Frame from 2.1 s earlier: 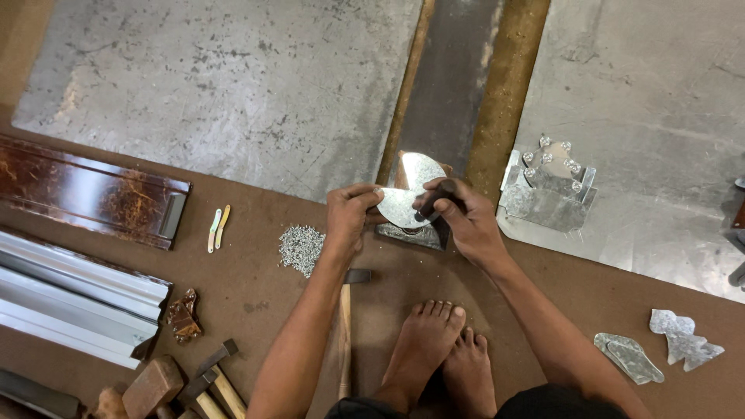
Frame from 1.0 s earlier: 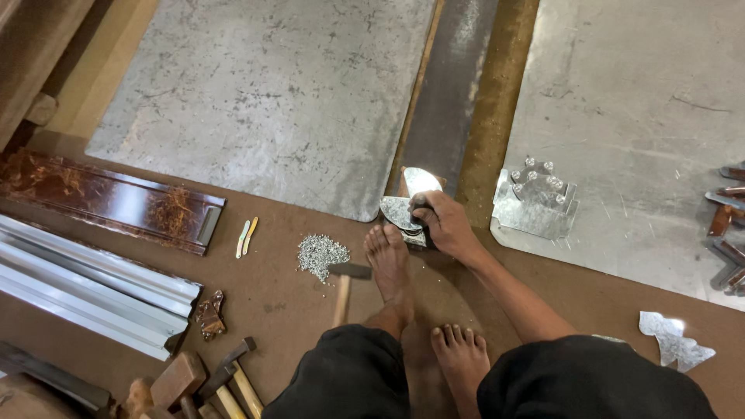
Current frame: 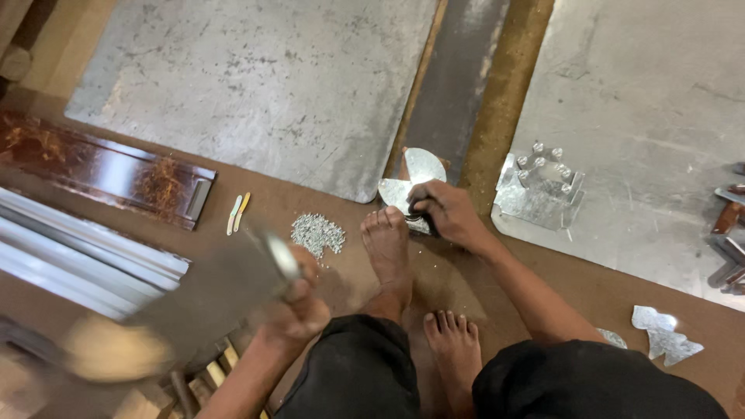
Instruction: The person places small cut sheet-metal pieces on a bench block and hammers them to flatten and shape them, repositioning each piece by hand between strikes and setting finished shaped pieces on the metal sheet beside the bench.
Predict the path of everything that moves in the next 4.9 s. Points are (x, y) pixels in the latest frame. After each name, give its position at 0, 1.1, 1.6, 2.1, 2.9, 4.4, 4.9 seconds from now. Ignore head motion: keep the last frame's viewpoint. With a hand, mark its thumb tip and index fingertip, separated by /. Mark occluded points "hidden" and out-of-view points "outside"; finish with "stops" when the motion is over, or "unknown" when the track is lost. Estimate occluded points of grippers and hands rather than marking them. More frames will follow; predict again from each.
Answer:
wooden-handled hammer: (192, 308) (348, 189) (216, 301) (236, 335) (341, 300) (334, 295) (334, 295)
thick dark metal punch: (418, 200) (424, 191) (419, 198) (420, 199) (462, 183) (471, 196) (488, 181)
left hand: (331, 264)/(316, 253) (309, 281)/(299, 260) (298, 273)/(286, 261) (332, 277)/(317, 260) (333, 270)/(327, 263) (384, 178)/(386, 168) (389, 178)/(391, 178)
right hand: (422, 200)/(417, 193) (425, 196)/(420, 191) (425, 199)/(416, 193) (425, 203)/(417, 194) (434, 188)/(449, 168) (444, 190)/(452, 191) (462, 181)/(472, 190)

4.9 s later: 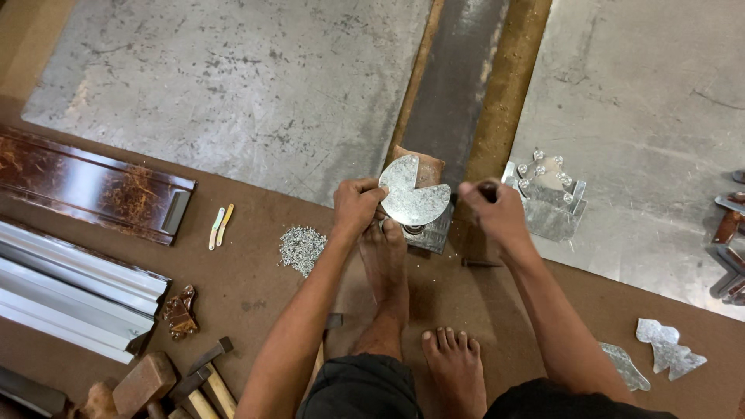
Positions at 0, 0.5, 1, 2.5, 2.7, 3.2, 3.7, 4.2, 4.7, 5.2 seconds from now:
wooden-handled hammer: (325, 343) (325, 343) (325, 343) (371, 258) (195, 354) outside (382, 269) (363, 249) (335, 272) (378, 304)
thick dark metal punch: (488, 191) (433, 198) (431, 202) (418, 211) (419, 210) (421, 213) (422, 218) (419, 213) (420, 207) (503, 277)
left hand: (384, 188)/(386, 187) (381, 195)/(380, 202) (353, 222)/(346, 212) (318, 294)/(316, 274) (309, 278)/(306, 275) (315, 286)/(314, 281) (327, 297)/(324, 270) (329, 290)/(317, 277) (337, 304)/(322, 274) (384, 298)/(385, 270)
right hand: (461, 191)/(470, 200) (439, 197)/(425, 190) (429, 205)/(421, 196) (414, 218)/(412, 206) (420, 212)/(412, 199) (423, 213)/(413, 199) (423, 214)/(414, 204) (418, 216)/(413, 205) (415, 208)/(412, 203) (488, 281)/(490, 275)

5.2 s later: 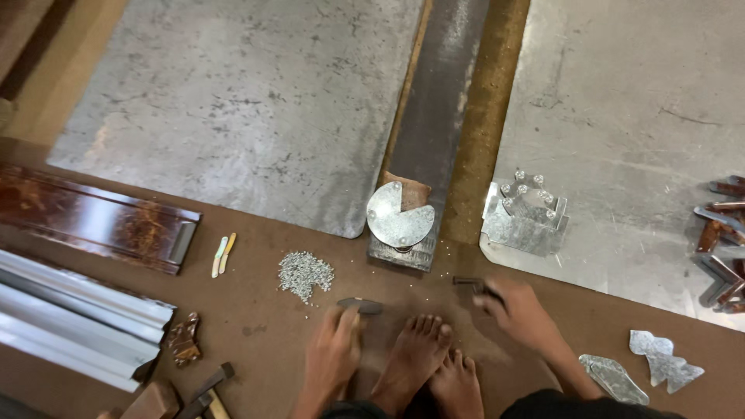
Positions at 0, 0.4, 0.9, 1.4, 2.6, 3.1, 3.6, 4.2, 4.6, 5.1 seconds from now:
notched round sheet-metal stack: (398, 219) (390, 209) (412, 157) (415, 167) stops
wooden-handled hammer: (353, 317) (361, 304) (361, 304) (361, 304) (345, 179) (387, 200) (392, 200) (414, 141) (394, 165) (348, 319)
thick dark metal punch: (490, 293) (497, 324) (506, 365) stops
thin pointed metal punch: (464, 280) (464, 280) (464, 280) (471, 269) (395, 161) (438, 174) (433, 182) (448, 139) (446, 144) (445, 276)
left hand: (377, 318)/(377, 291) (416, 246)/(414, 239) (378, 149)/(376, 144) (360, 187)/(350, 179) (324, 253)/(316, 239) (356, 275)/(345, 256) (438, 330)/(436, 318) (361, 221)/(349, 202) (373, 231)/(367, 226) (423, 333)/(419, 321)
right hand: (479, 298)/(481, 292) (469, 253)/(467, 239) (450, 241)/(452, 212) (478, 270)/(473, 263) (400, 168)/(397, 164) (438, 181)/(434, 175) (435, 184)/(436, 179) (443, 146)/(445, 143) (443, 149)/(445, 145) (465, 217)/(482, 201)

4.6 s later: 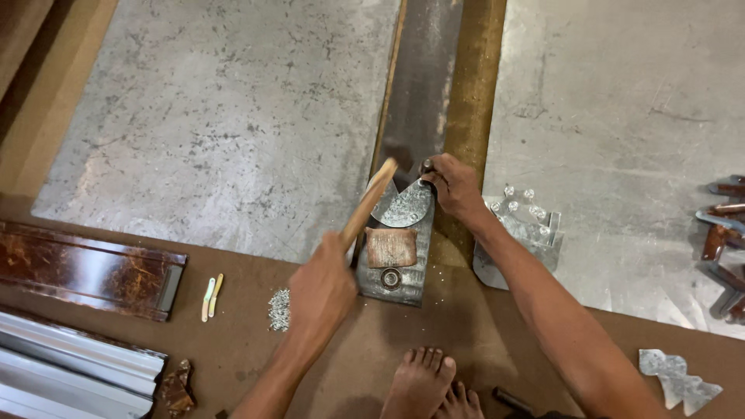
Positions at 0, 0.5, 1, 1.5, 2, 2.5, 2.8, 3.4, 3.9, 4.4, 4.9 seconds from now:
notched round sheet-metal stack: (403, 203) (403, 203) (403, 203) (471, 173) (401, 306) (426, 335) (425, 337) (427, 344) (427, 318) (437, 335) (438, 357)
wooden-handled hammer: (367, 207) (348, 371) stops
thin pointed metal punch: (427, 168) (440, 308) stops
left hand: (357, 268)/(351, 262) (423, 364)/(418, 350) (375, 324)/(371, 320) (374, 336)/(371, 328) (408, 321)/(405, 308) (441, 387)/(430, 327) (443, 393)/(427, 317) (443, 394)/(427, 314) (383, 329)/(389, 293) (408, 335)/(418, 305) (413, 357)/(420, 346)
right hand: (427, 171)/(428, 167) (455, 239)/(473, 220) (506, 181)/(504, 176) (488, 175)/(493, 178) (442, 332)/(439, 290) (431, 348)/(434, 286) (427, 352)/(429, 287) (430, 358)/(426, 288) (469, 335)/(459, 273) (449, 327)/(459, 302) (447, 340)/(457, 334)

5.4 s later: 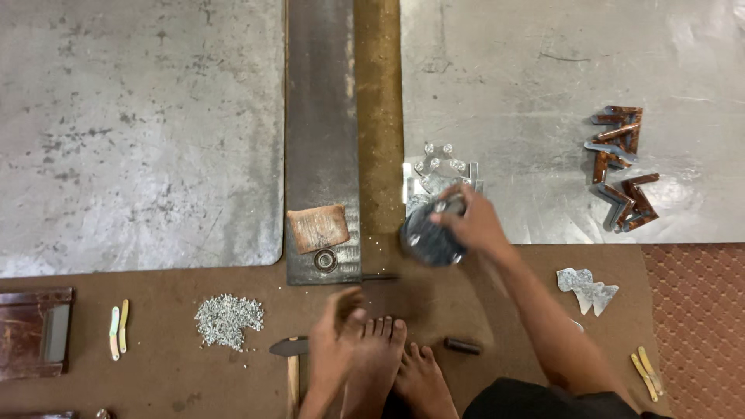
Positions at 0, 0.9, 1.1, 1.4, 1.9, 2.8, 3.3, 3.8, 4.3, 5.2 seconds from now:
notched round sheet-metal stack: (435, 232) (449, 193) stops
small tapered sheet-metal piece: (550, 320) (550, 320) (550, 320) (546, 318) (509, 343) (546, 331) (326, 257) (310, 236) (327, 222) (308, 232)
left hand: (359, 309)/(355, 288) (275, 237)/(285, 224) (275, 243)/(283, 232) (299, 272)/(309, 261) (296, 273)/(306, 265) (314, 279)/(316, 265) (331, 258)/(328, 239) (311, 248)/(300, 219) (308, 253)/(304, 236) (307, 229)/(311, 231)
right hand: (433, 223)/(443, 205) (589, 308)/(608, 293) (570, 316)/(588, 298) (543, 329)/(559, 306) (507, 351)/(523, 342) (534, 333)/(544, 322) (351, 264)/(345, 238) (334, 235)/(326, 216) (351, 220)/(346, 211) (407, 291)/(409, 266)

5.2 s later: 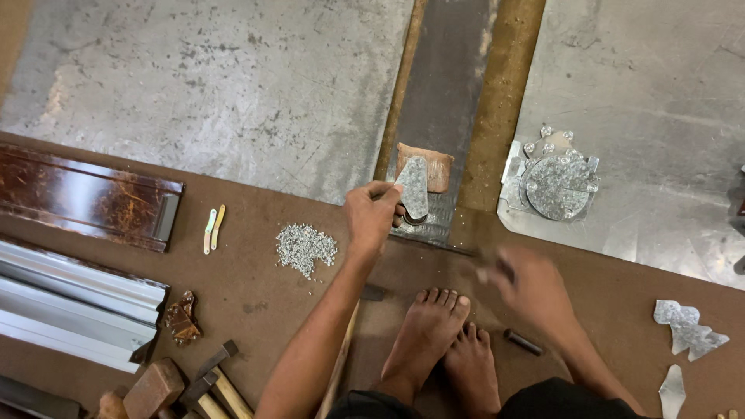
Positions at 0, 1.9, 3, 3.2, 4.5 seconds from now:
wooden-handled hammer: (349, 332) (354, 319) (359, 239) (367, 245) (360, 262)
thick dark metal punch: (524, 342) (418, 202) (422, 198) (422, 201) (441, 211)
left hand: (400, 186)/(403, 190) (446, 320)/(446, 303) (351, 268)/(348, 250) (360, 276)/(353, 264) (363, 271)/(361, 249)
right hand: (484, 276)/(491, 251) (418, 207)/(413, 198) (424, 207)/(414, 197) (425, 208)/(416, 197) (434, 201)/(424, 189)

